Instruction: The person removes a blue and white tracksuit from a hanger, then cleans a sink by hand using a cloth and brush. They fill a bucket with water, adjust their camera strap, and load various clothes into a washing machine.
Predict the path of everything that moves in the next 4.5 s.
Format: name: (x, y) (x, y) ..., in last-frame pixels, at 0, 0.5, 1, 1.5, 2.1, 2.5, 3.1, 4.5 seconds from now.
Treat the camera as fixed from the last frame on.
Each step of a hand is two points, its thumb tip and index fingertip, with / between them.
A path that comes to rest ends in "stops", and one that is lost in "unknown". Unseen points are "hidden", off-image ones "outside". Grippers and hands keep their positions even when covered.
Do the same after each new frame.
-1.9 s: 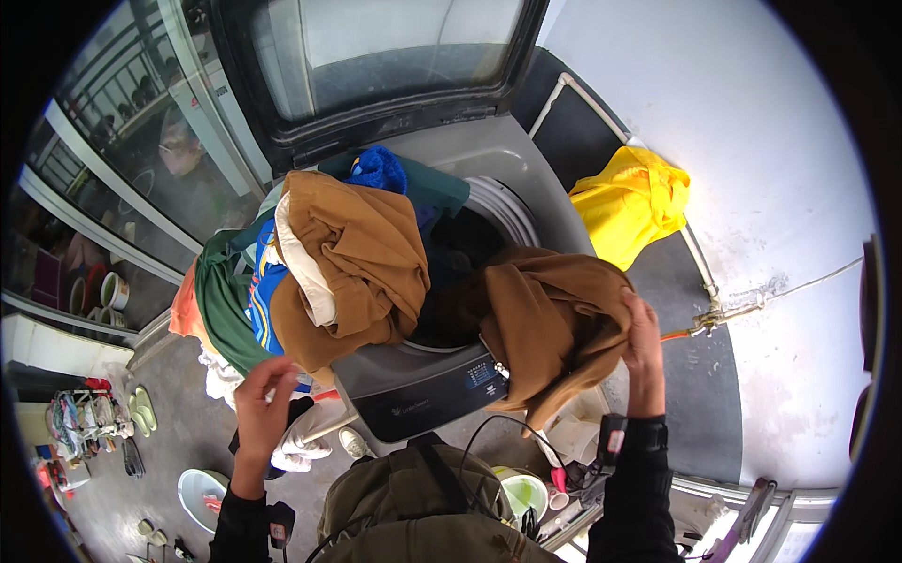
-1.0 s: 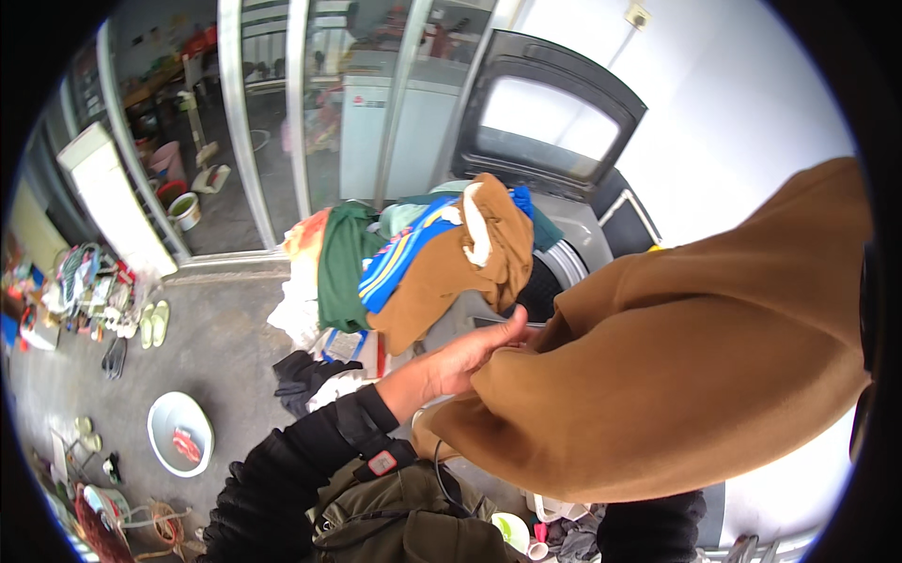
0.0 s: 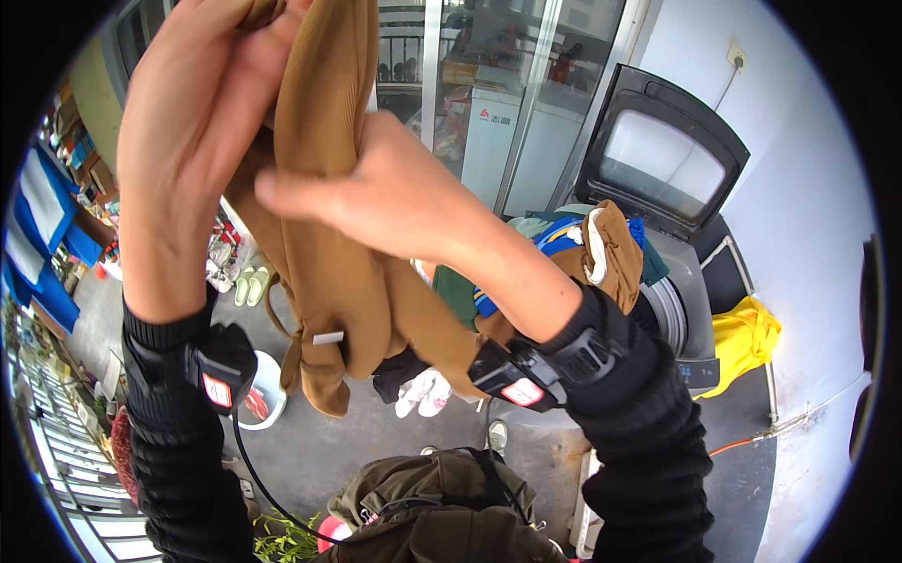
brown hoodie: (327, 239) (145, 135) (411, 308) (426, 364) (424, 363) (424, 363) hidden hidden
brown sweatpants: (603, 260) (603, 260) (603, 260) (587, 272) (678, 310) (669, 360) (336, 335) (428, 365)
small pale grey cloth: hidden hidden hidden hidden hidden hidden (507, 396) (483, 412)
left hand: outside (358, 423)/(319, 380) (366, 352)/(356, 309) (438, 383)/(432, 358) (561, 351)/(560, 277) (563, 387)/(591, 313) (359, 332)/(376, 261) (469, 401)/(469, 394)
right hand: (282, 192)/(295, 141) (87, 146)/(80, 186) (479, 304)/(474, 314) (597, 274)/(616, 249) (726, 343)/(713, 332) (713, 388)/(700, 368) (557, 420)/(550, 410) (500, 409)/(487, 408)

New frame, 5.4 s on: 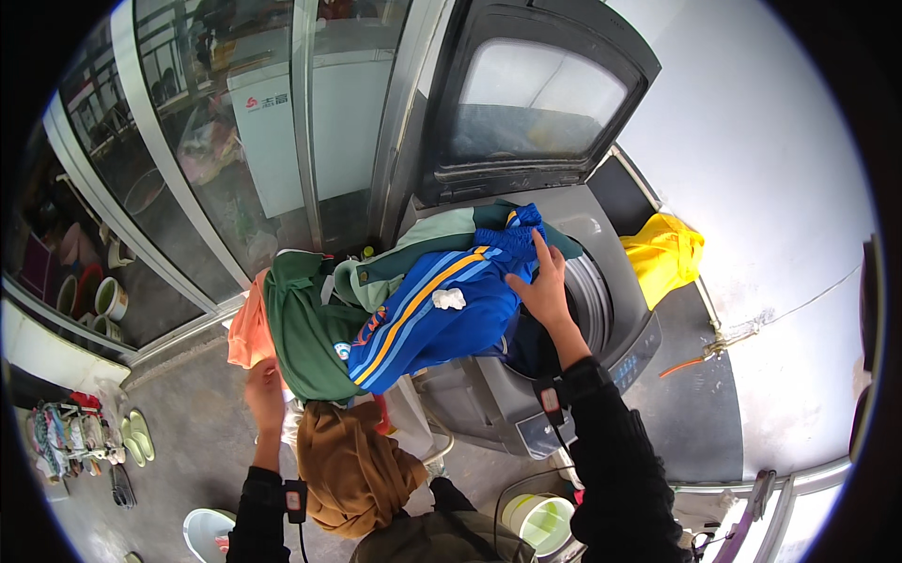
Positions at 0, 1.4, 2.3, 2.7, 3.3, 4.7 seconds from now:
blue striped track pants: (444, 303) hidden (352, 480) (307, 499) stops
mint and teal jacket: (423, 246) (423, 246) (423, 246) (438, 247) (448, 435) (316, 416)
navy garment with stripes: (528, 345) (528, 345) (528, 345) (528, 345) (542, 375) (342, 483)

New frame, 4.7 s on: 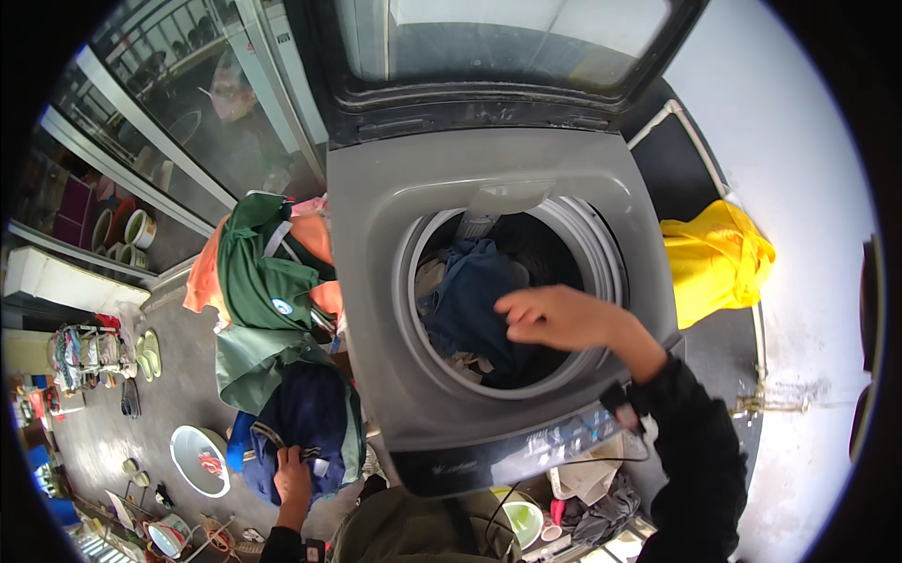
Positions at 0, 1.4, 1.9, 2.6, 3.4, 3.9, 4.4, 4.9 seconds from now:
navy garment with stripes: (303, 429) (321, 419) (336, 421) stops
blue jeans: (472, 303) (576, 300) (119, 395) (291, 495) (204, 505) (242, 516) (281, 488) (299, 427)
cream garment: hidden hidden hidden (444, 330) (444, 330) (450, 320) (499, 285) outside
left hand: (305, 462)/(298, 449) (304, 478)/(302, 473) (153, 499)/(172, 468) (267, 496)/(254, 493) (229, 520)/(218, 518) (241, 518)/(232, 514) (245, 501)/(236, 493) (256, 486)/(242, 468)
right hand: (513, 336)/(502, 310) (685, 310)/(677, 252) outside (528, 255)/(540, 254) (488, 315)/(503, 303) (477, 307)/(471, 304) (522, 264)/(516, 270) outside

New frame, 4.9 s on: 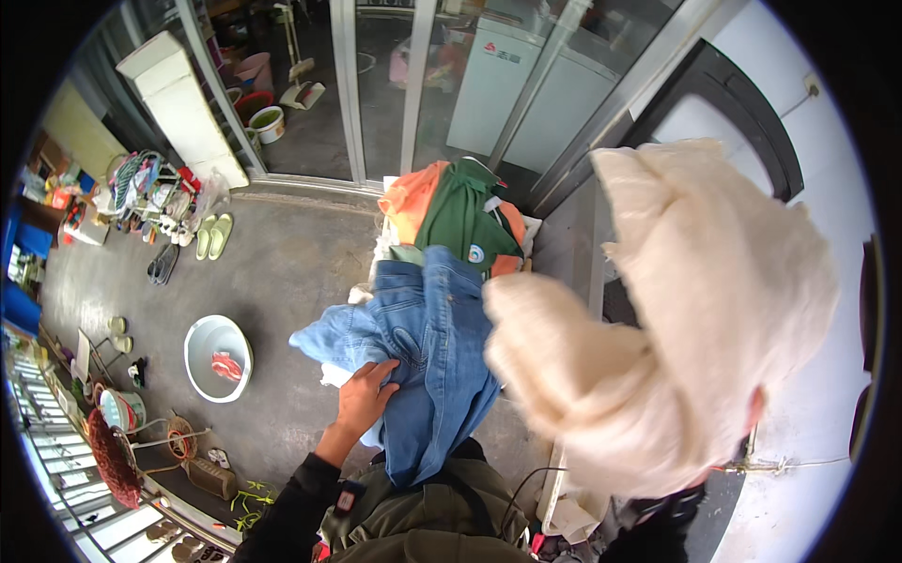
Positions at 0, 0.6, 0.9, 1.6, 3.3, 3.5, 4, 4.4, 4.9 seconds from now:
blue jeans: (423, 359) (474, 340) (474, 340) (439, 355) (770, 356) (823, 251) (619, 308) hidden hidden
cream garment: (676, 324) (381, 368) (391, 369) (334, 366) (339, 373) (346, 380) (345, 383) (342, 379) (345, 371)
left hand: (394, 386)/(396, 361) (347, 366)/(349, 360) (346, 367)/(344, 360) (298, 376)/(321, 374) (308, 358)/(330, 355) (309, 358)/(330, 356) (310, 360)/(330, 357) (310, 365)/(328, 363) (327, 374)/(337, 371)
right hand: (727, 391)/(712, 341) (481, 381)/(511, 369) (483, 359)/(486, 360) (430, 400)/(461, 378) unknown

